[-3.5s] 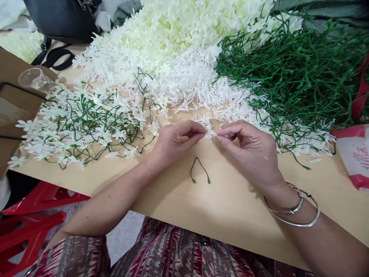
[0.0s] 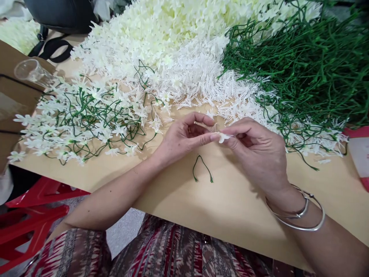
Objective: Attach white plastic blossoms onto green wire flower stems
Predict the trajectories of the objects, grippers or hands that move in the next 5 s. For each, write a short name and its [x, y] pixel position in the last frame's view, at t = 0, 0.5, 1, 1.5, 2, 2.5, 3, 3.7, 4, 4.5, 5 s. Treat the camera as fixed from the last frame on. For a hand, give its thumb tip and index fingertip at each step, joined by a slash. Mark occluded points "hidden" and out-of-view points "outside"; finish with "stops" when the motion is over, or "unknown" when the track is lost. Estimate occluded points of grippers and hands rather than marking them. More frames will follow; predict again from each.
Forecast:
green forked wire stem: [201, 158] [200, 182] [200, 147] [200, 150] [200, 154] [200, 155] [202, 153] stops
white plastic blossom: [224, 138] [236, 125] [226, 136] [222, 141] [219, 145] [217, 143] [218, 141] [231, 166] stops
white plastic blossom: hidden hidden hidden hidden hidden hidden hidden hidden hidden [233, 101] [230, 112]
left hand: [223, 139]/[214, 129] [218, 183]/[214, 182] [215, 133]/[210, 134] [217, 137]/[212, 137] [218, 143]/[213, 143] [222, 143]/[213, 145] [222, 141]/[214, 144] [225, 148]/[225, 141] [238, 111]/[247, 106] [239, 96]/[228, 101] [234, 108]/[225, 114]
right hand: [219, 136]/[218, 138] [230, 124]/[236, 127] [218, 136]/[226, 136] [216, 142]/[222, 142] [210, 148]/[219, 149] [209, 147]/[218, 146] [210, 145]/[218, 144] [230, 127]/[228, 133] [219, 132]/[219, 133] [239, 119]/[235, 117] [246, 119]/[253, 111]

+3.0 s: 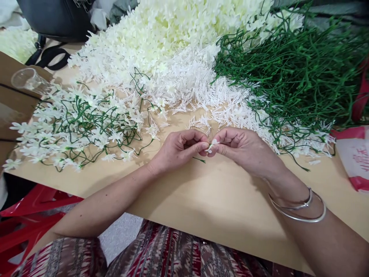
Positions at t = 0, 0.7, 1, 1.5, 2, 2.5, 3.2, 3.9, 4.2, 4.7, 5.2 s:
white plastic blossom: [212, 145] [225, 169] stops
white plastic blossom: hidden hidden hidden [225, 107] [222, 117] [222, 116] [228, 124] [232, 131] [233, 130] [230, 132] [238, 120]
left hand: [216, 146]/[209, 148] [219, 152]/[219, 145] [232, 115]/[239, 110] [230, 102]/[221, 107] [225, 115]/[217, 119] [221, 110]/[212, 115] [234, 123]/[228, 123] [233, 132]/[229, 135] [237, 131]/[236, 132] [234, 134]/[230, 129] [213, 176]/[219, 174]
right hand: [204, 150]/[212, 148] [224, 131]/[222, 136] [214, 136]/[214, 137] [232, 124]/[228, 122] [237, 125]/[243, 117] [236, 122]/[236, 124] [232, 126]/[232, 132] [224, 134]/[231, 128] [229, 131]/[234, 136] [227, 134]/[231, 133] [235, 120]/[240, 124]

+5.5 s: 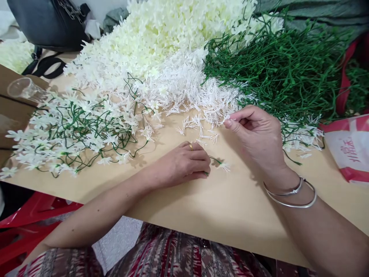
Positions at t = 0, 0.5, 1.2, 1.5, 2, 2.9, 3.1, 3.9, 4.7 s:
green forked wire stem: [210, 158] [202, 137] [199, 150] [199, 150] [203, 156] [199, 158] [198, 157] hidden hidden
white plastic blossom: [225, 165] [214, 141] [214, 153] [213, 153] [213, 158] [207, 160] [207, 160] hidden hidden
white plastic blossom: [226, 119] [218, 129] [208, 142] [207, 144] [198, 144] [202, 143] [200, 143] hidden hidden
left hand: [210, 175]/[207, 176] [203, 140]/[204, 135] [205, 142]/[202, 143] [206, 144]/[202, 145] [205, 144]/[199, 148] stops
right hand: [224, 120]/[227, 122] [213, 130]/[219, 127] [202, 141]/[206, 141] [202, 142]/[206, 142] [194, 146]/[205, 147] [198, 143]/[207, 144] [196, 142]/[205, 145] [205, 137]/[204, 135] [202, 136]/[195, 127]

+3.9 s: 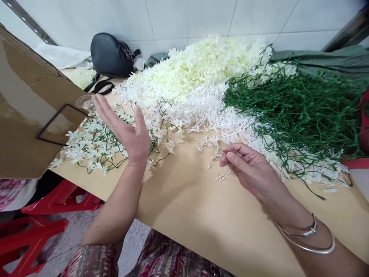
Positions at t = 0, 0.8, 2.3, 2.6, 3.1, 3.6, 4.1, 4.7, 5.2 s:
handful of white blossoms: hidden hidden [213, 76] [230, 103] [217, 133] [210, 146] [207, 130] [211, 132] [211, 132]
white plastic blossom: hidden hidden hidden hidden hidden hidden hidden [237, 160] [229, 150]
right hand: [226, 154]/[224, 153] [221, 153]/[215, 143] [211, 154]/[211, 140] [214, 153]/[213, 141] [255, 136]/[255, 128] [304, 134]/[295, 132] [298, 133]/[296, 136] [257, 161]/[253, 161] [270, 145]/[265, 146]

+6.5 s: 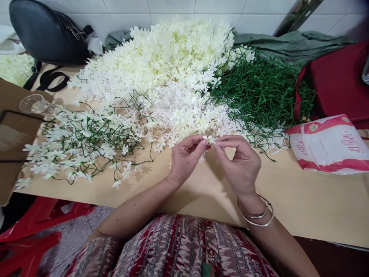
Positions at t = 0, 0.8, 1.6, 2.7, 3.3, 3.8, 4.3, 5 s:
white plastic blossom: [209, 140] [211, 140] [213, 140] [215, 147] [215, 146] [224, 140] [227, 143] [220, 147]
green forked wire stem: hidden hidden hidden hidden hidden [213, 100] [206, 156] [202, 163]
left hand: [210, 142]/[208, 140] [209, 144]/[211, 140] [208, 148]/[212, 141] [205, 145]/[205, 137] [209, 101]/[208, 94] [210, 108]/[215, 100] [213, 142]/[211, 141] [215, 147]/[212, 149]
right hand: [216, 145]/[217, 147] [215, 143]/[211, 144] [215, 145]/[213, 145] [216, 148]/[217, 147] [215, 147]/[215, 146] [223, 140]/[224, 139] [225, 143]/[224, 142] [218, 147]/[219, 147]

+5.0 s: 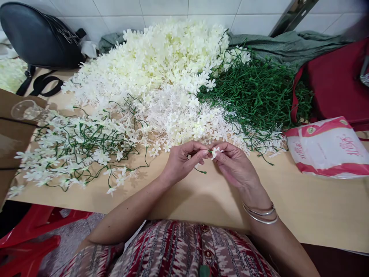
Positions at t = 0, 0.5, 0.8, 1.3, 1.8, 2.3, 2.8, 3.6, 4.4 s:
white plastic blossom: [215, 152] [210, 153] [208, 151] [210, 153] [198, 155] hidden hidden hidden hidden
green forked wire stem: [197, 168] [196, 167] [196, 167] [197, 170] [199, 164] [177, 129] [186, 129] [196, 150] [181, 134]
white plastic blossom: hidden hidden hidden hidden hidden [194, 108] [199, 136] stops
left hand: [210, 153]/[208, 154] [208, 152]/[205, 156] [207, 152]/[204, 156] [208, 152]/[205, 157] [202, 147]/[201, 142] [180, 137]/[189, 139] [195, 142]/[198, 134] [194, 140]/[192, 138] [194, 138]/[195, 138]
right hand: [213, 153]/[215, 152] [208, 154]/[212, 153] [207, 153]/[211, 151] [209, 153]/[210, 152] [224, 133]/[223, 132] [198, 110]/[193, 110] [198, 139]/[202, 134] [231, 130]/[233, 130] [228, 135]/[227, 135]

